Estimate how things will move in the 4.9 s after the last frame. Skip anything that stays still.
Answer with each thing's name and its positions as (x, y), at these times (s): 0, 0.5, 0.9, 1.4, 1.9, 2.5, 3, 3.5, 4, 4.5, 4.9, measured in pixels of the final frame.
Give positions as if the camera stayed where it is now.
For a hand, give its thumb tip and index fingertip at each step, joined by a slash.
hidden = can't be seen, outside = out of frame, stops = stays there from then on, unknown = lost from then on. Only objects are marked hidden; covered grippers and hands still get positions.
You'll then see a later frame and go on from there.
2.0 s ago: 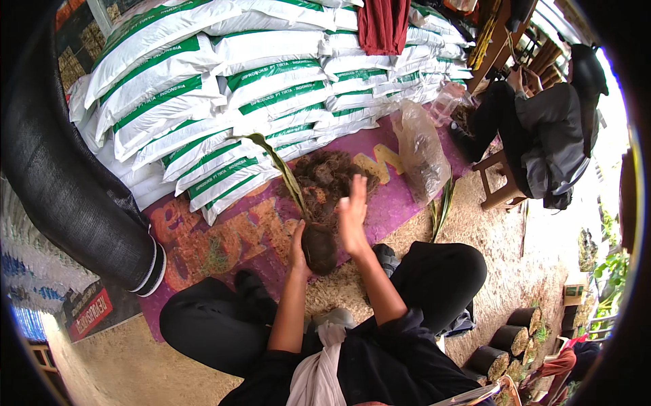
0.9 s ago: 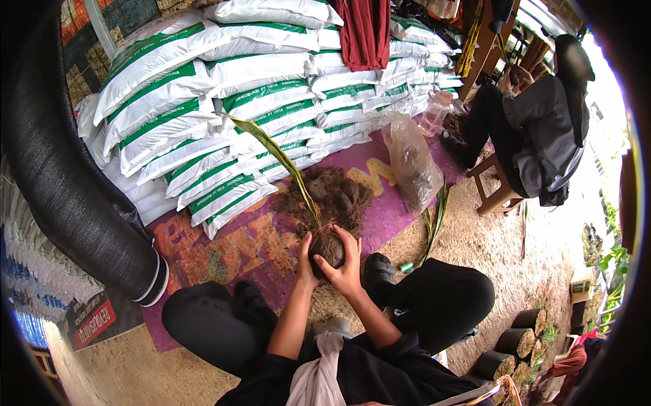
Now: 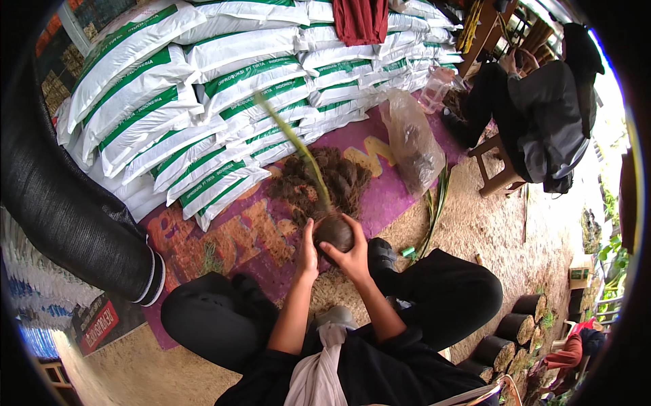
snake plant with brown fibre root ball: (333, 233) (329, 238) (331, 228) (303, 239) (286, 241) (305, 243) (306, 236) (298, 245) (312, 232) (305, 248) (300, 239)
left hand: (307, 218)/(325, 216) (312, 225)/(333, 223) (299, 224)/(313, 216) (283, 219)/(303, 212) (268, 224)/(287, 218) (284, 223)/(298, 218) (275, 226)/(294, 215) (281, 228)/(299, 220) (275, 220)/(292, 212) (294, 224)/(308, 221) (280, 221)/(295, 215)
right hand: (324, 243)/(344, 215) (319, 246)/(335, 219) (319, 239)/(342, 209) (290, 254)/(301, 221) (276, 254)/(285, 224) (294, 255)/(307, 223) (300, 242)/(316, 216) (293, 256)/(298, 228) (301, 247)/(320, 210) (295, 258)/(305, 227) (309, 257)/(318, 224)

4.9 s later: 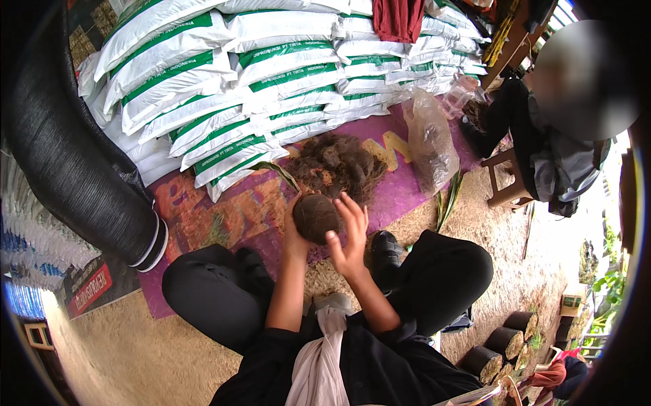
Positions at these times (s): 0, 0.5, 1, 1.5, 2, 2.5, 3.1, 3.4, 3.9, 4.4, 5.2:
snake plant with brown fibre root ball: (315, 217) (321, 216) (310, 217) (311, 220) (310, 223) (307, 213) (326, 209) (316, 217) (327, 208) (318, 218) (316, 221)
left hand: (297, 196)/(313, 193) (296, 193)/(319, 190) (289, 200)/(311, 196) (294, 202)/(316, 197) (296, 202)/(318, 199) (288, 196)/(308, 192) (295, 195)/(310, 188) (297, 199)/(315, 197) (296, 195)/(311, 190) (300, 201)/(319, 198) (306, 206)/(319, 202)
right hand: (326, 232)/(339, 201) (313, 229)/(336, 194) (299, 229)/(314, 197) (299, 202)/(302, 200) (292, 201)/(300, 199) (299, 228)/(312, 196) (322, 212)/(333, 186) (309, 223)/(317, 195) (321, 213)/(338, 185) (308, 224)/(319, 197) (298, 234)/(316, 197)

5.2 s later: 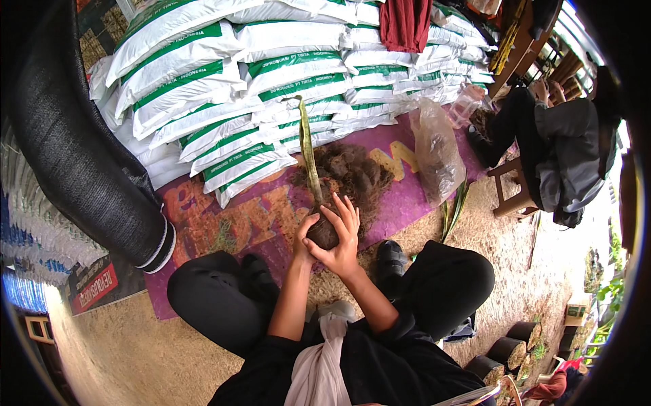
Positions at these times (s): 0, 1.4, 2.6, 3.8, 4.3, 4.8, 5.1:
snake plant with brown fibre root ball: (322, 229) (326, 220) (324, 222) (338, 243) (347, 237) (330, 230) (339, 225)
left hand: (313, 215)/(326, 211) (304, 204)/(324, 203) (304, 201)/(323, 200) (324, 226)/(337, 230) (331, 214)/(343, 219) (305, 211)/(321, 210) (310, 203)/(325, 194)
right hand: (304, 242)/(323, 207) (313, 231)/(330, 200) (323, 236)/(344, 204) (331, 245)/(339, 228) (346, 238)/(360, 220) (324, 234)/(341, 211) (328, 237)/(351, 206)

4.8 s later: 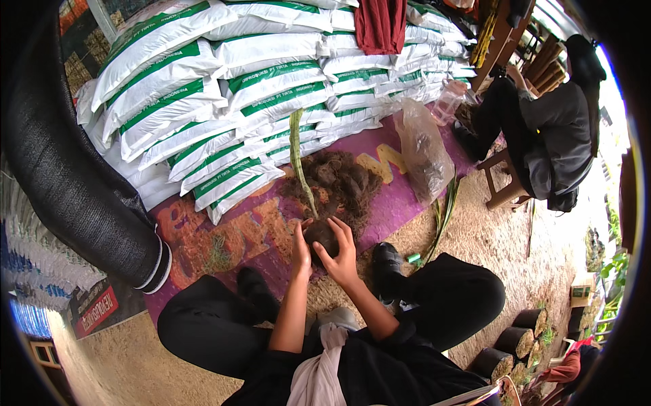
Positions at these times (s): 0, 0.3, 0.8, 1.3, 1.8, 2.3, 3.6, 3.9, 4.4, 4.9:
snake plant with brown fibre root ball: (320, 239) (328, 234) (322, 241) (323, 235) (316, 237) (304, 240) (310, 237) (324, 230) (319, 232) (322, 236)
left hand: (295, 222)/(310, 219) (298, 213)/(312, 203) (310, 220)/(326, 218) (300, 215)/(321, 213) (294, 219)/(314, 212) (288, 222)/(303, 218) (290, 215)/(309, 215) (287, 213)/(310, 205) (297, 218)/(311, 215) (306, 220)/(323, 219)
right hand: (314, 244)/(329, 219) (318, 246)/(339, 213) (308, 254)/(325, 222) (313, 252)/(334, 213) (304, 248)/(330, 209) (298, 253)/(316, 215) (303, 248)/(313, 221) (312, 241)/(331, 210) (311, 239)/(328, 212) (311, 243)/(324, 217)

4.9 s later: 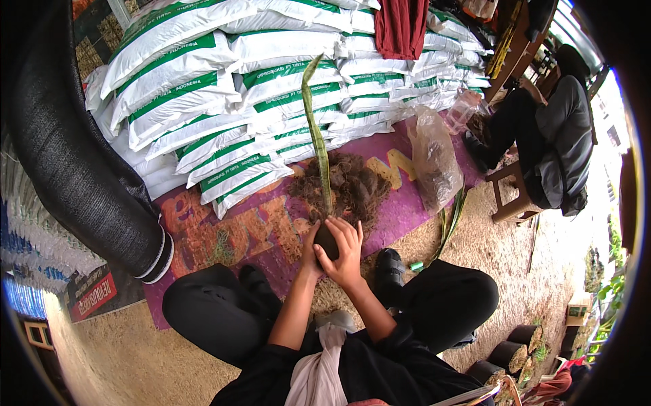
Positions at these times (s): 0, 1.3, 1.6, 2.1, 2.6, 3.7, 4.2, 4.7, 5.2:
left hand: (312, 222)/(328, 222) (302, 222)/(323, 217) (299, 220)/(317, 217) (304, 224)/(325, 222) (304, 217)/(319, 210) (299, 225)/(319, 224) (305, 219)/(320, 213) (313, 224)/(325, 222) (303, 224)/(325, 220)
right hand: (316, 246)/(331, 221) (312, 252)/(324, 225) (318, 244)/(334, 218) (313, 253)/(329, 226) (324, 246)/(345, 214) (308, 258)/(322, 231) (331, 239)/(348, 218) (318, 247)/(332, 222) (311, 254)/(331, 220)

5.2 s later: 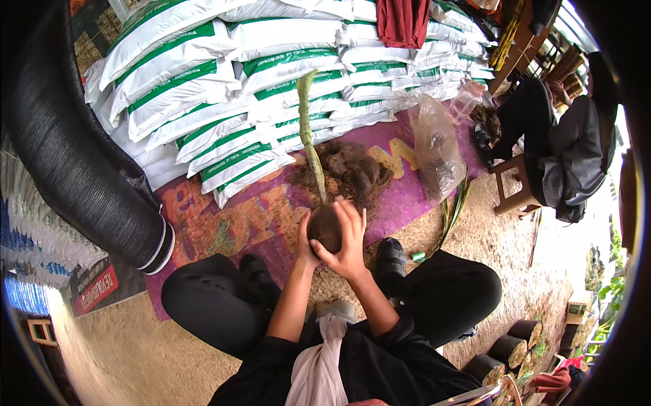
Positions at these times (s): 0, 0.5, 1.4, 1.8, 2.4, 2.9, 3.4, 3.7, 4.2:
right hand: (313, 242)/(334, 208) (326, 235)/(348, 201) (380, 215)/(395, 183) (325, 231)/(343, 202) (310, 246)/(324, 215) (309, 247)/(336, 207) (322, 235)/(350, 202) (313, 245)/(336, 209) (317, 241)/(324, 217)

